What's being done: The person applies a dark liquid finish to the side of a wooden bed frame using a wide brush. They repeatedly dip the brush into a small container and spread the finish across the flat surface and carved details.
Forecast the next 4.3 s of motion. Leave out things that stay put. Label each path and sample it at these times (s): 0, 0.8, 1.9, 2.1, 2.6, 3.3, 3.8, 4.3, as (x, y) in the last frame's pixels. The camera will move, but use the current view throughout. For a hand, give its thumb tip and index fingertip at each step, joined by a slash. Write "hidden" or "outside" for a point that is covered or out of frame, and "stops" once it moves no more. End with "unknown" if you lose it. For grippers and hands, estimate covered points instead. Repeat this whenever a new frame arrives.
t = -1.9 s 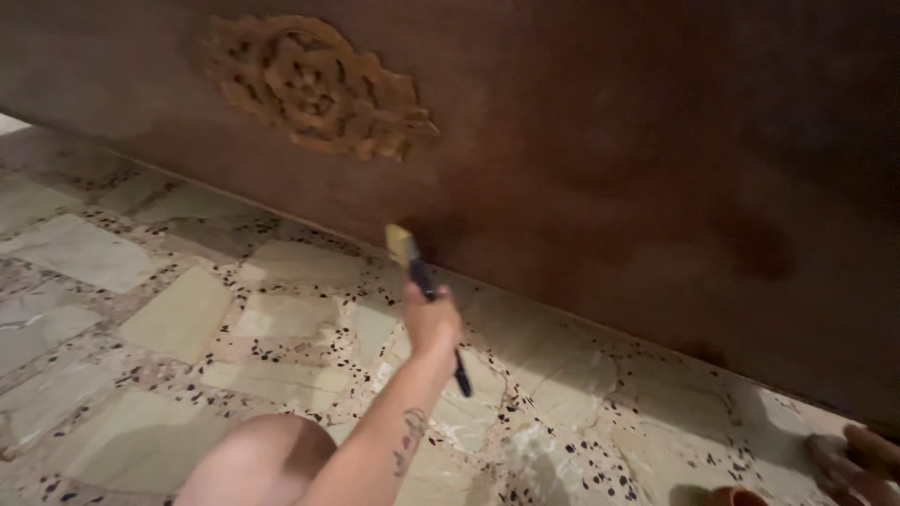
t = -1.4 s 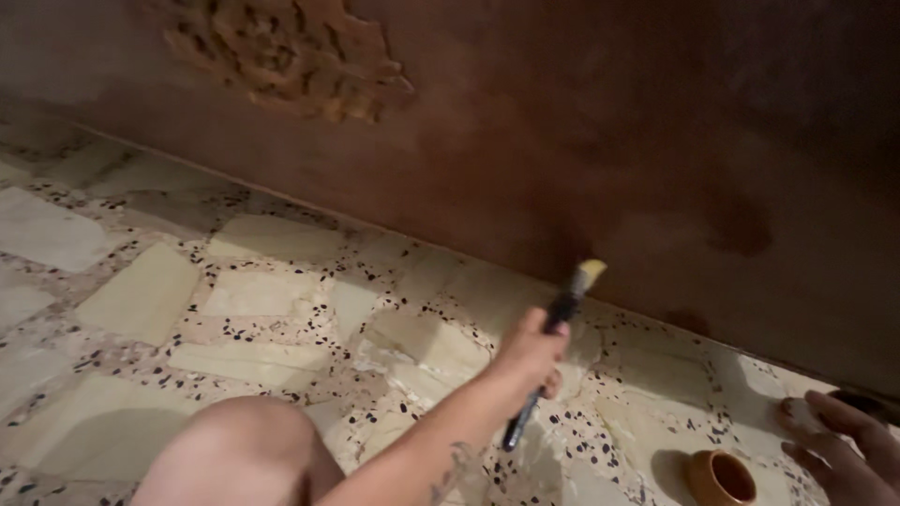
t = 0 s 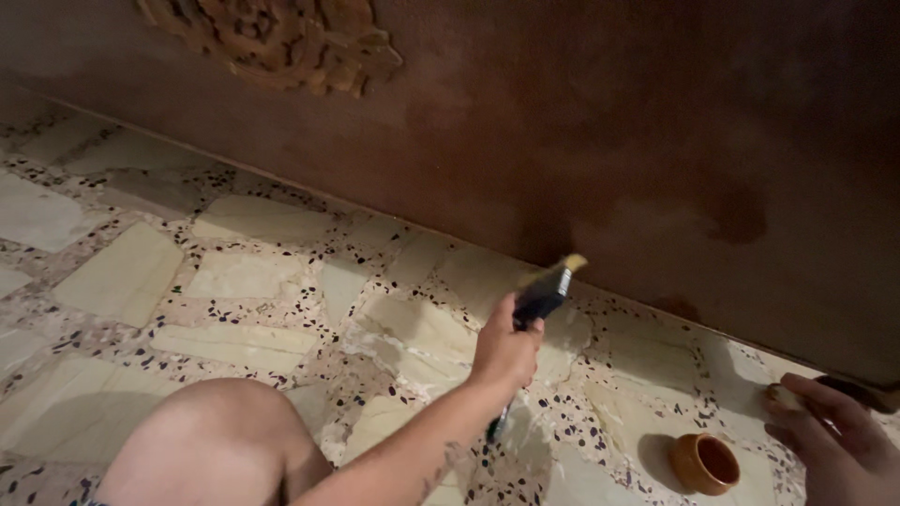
wide paintbrush with dark handle: (534, 306) (482, 267) (396, 246) (517, 290) (454, 268) (577, 340) (405, 267) (613, 334)
left hand: (543, 322)/(528, 298) (510, 298)/(499, 283) (414, 265)/(416, 258) (536, 322)/(535, 312) (480, 291)/(474, 275) (586, 365)/(583, 351) (441, 269)/(381, 269) (611, 349)/(604, 310)
right hand: (787, 406)/(793, 389) (775, 409)/(785, 395) (786, 405)/(784, 374) (779, 399)/(775, 371) (776, 406)/(774, 373) (760, 396)/(757, 365) (760, 389)/(759, 360) (727, 384)/(720, 354)

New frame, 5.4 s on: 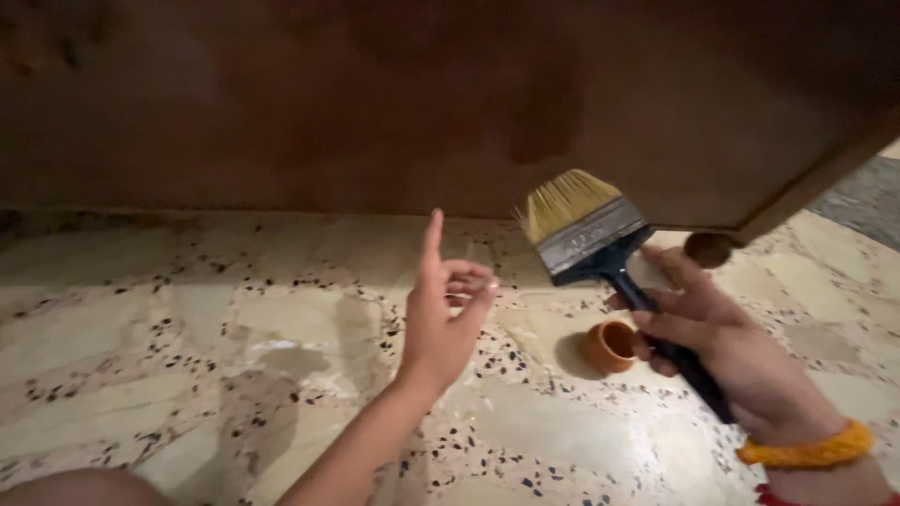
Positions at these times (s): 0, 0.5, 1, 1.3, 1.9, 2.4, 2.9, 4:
wide paintbrush with dark handle: (605, 263) (741, 282) (696, 290) (678, 284) (635, 301) (674, 297) (677, 296) (671, 307)
left hand: (496, 286)/(437, 215) (481, 307)/(474, 279) (489, 305)/(484, 283) (486, 302)/(481, 282) (485, 301)/(481, 283) (482, 296)/(477, 278) stops
right hand: (647, 317)/(636, 255) (777, 283)/(729, 277) (698, 276)/(691, 279) (692, 271)/(687, 276) (652, 285)/(661, 294) (703, 269)/(710, 284) (696, 273)/(710, 288) (709, 282)/(713, 290)

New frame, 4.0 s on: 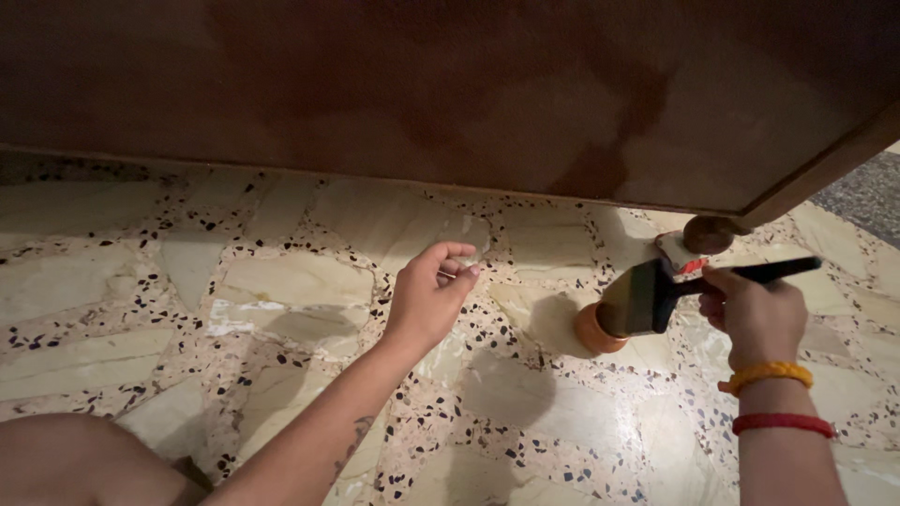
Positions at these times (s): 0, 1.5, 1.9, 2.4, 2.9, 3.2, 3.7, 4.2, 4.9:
right hand: (713, 268)/(716, 276) (735, 248)/(731, 280) (736, 250)/(733, 286) (703, 256)/(700, 287) (705, 257)/(706, 293) (687, 253)/(696, 290) (672, 263)/(689, 270) (677, 271)/(698, 261) (662, 275)/(681, 266)

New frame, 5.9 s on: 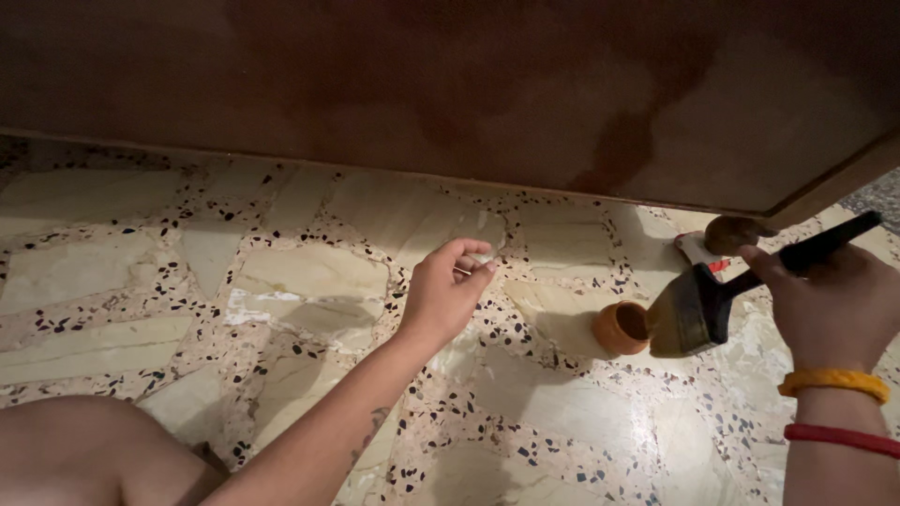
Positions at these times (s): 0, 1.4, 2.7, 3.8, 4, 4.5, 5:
wide paintbrush with dark handle: (720, 294) (753, 299) (756, 327) (739, 309) (717, 313) (718, 314) (710, 225)
left hand: (493, 268)/(489, 253) (492, 266)/(487, 252) (491, 270)/(489, 257) (494, 274)/(490, 259) (493, 274)/(490, 260) (492, 275)/(488, 261) (498, 285)/(496, 256)
right hand: (752, 254)/(788, 269) (810, 269)/(818, 287) (821, 292)/(831, 322) (797, 265)/(812, 274) (787, 271)/(784, 271) (790, 274)/(782, 275) (849, 244)/(822, 243)

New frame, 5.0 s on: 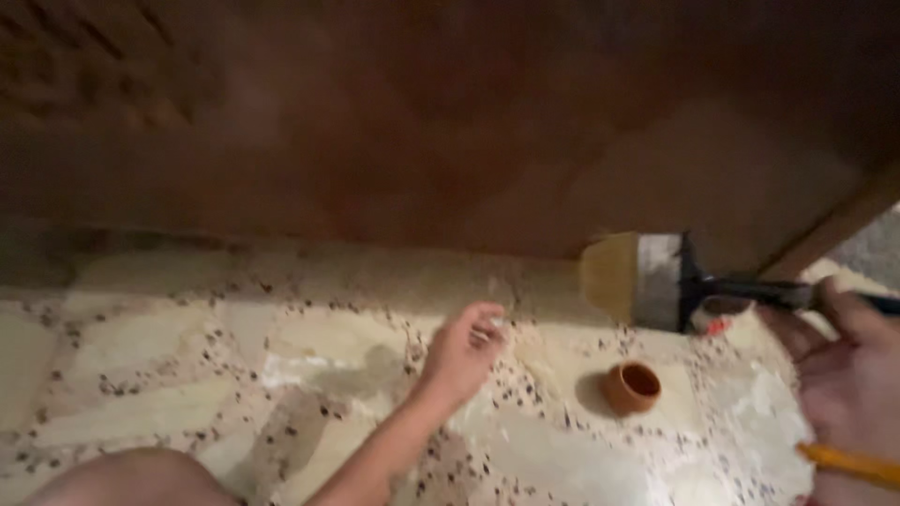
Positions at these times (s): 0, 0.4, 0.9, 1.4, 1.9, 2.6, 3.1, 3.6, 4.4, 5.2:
wide paintbrush with dark handle: (696, 284) (409, 264) (214, 156) outside (120, 116) (158, 190) (188, 151) (184, 108) (210, 166) (355, 221)
left hand: (505, 341)/(503, 313) (422, 280)/(454, 272) (210, 194)/(237, 169) (14, 252)/(106, 224) (8, 261)/(95, 227) (165, 238)/(233, 219) (183, 227)/(241, 212) (181, 233)/(230, 213) (229, 238)/(266, 220) (244, 230)/(276, 223)
right hand: (820, 303)/(797, 301) (444, 376)/(450, 362) (237, 261)/(247, 176) (66, 171)/outside (157, 187)/(113, 113) (193, 278)/(157, 188) (216, 239)/(184, 138) (221, 192)/(186, 104) (231, 230)/(215, 174) (370, 277)/(367, 225)

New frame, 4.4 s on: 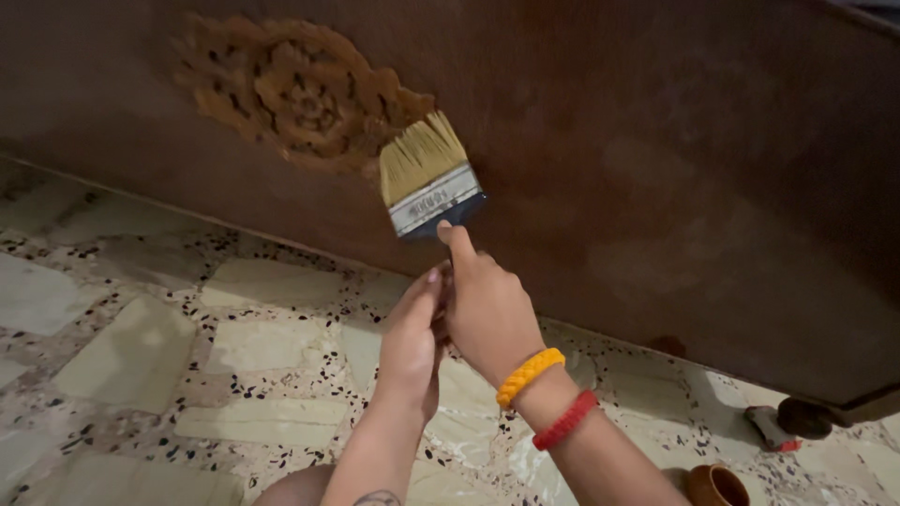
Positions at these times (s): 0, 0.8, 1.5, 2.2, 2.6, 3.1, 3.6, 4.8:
wide paintbrush with dark handle: (444, 221) (532, 285) (600, 226) (650, 243) (591, 341) (629, 359) (664, 366) (492, 266)
left hand: (429, 282)/(451, 269) (437, 276)/(449, 271) (409, 263)/(433, 255) (415, 271)/(439, 266) (428, 283)/(447, 283) (429, 291)/(448, 287) (435, 290)/(454, 289) (447, 303)/(457, 303)
right hand: (449, 281)/(445, 228) (542, 340)/(541, 290) (594, 287)/(624, 238) (634, 302)/(665, 256) (596, 389)/(607, 337) (620, 403)/(642, 360) (650, 405)/(675, 368) (491, 320)/(499, 263)

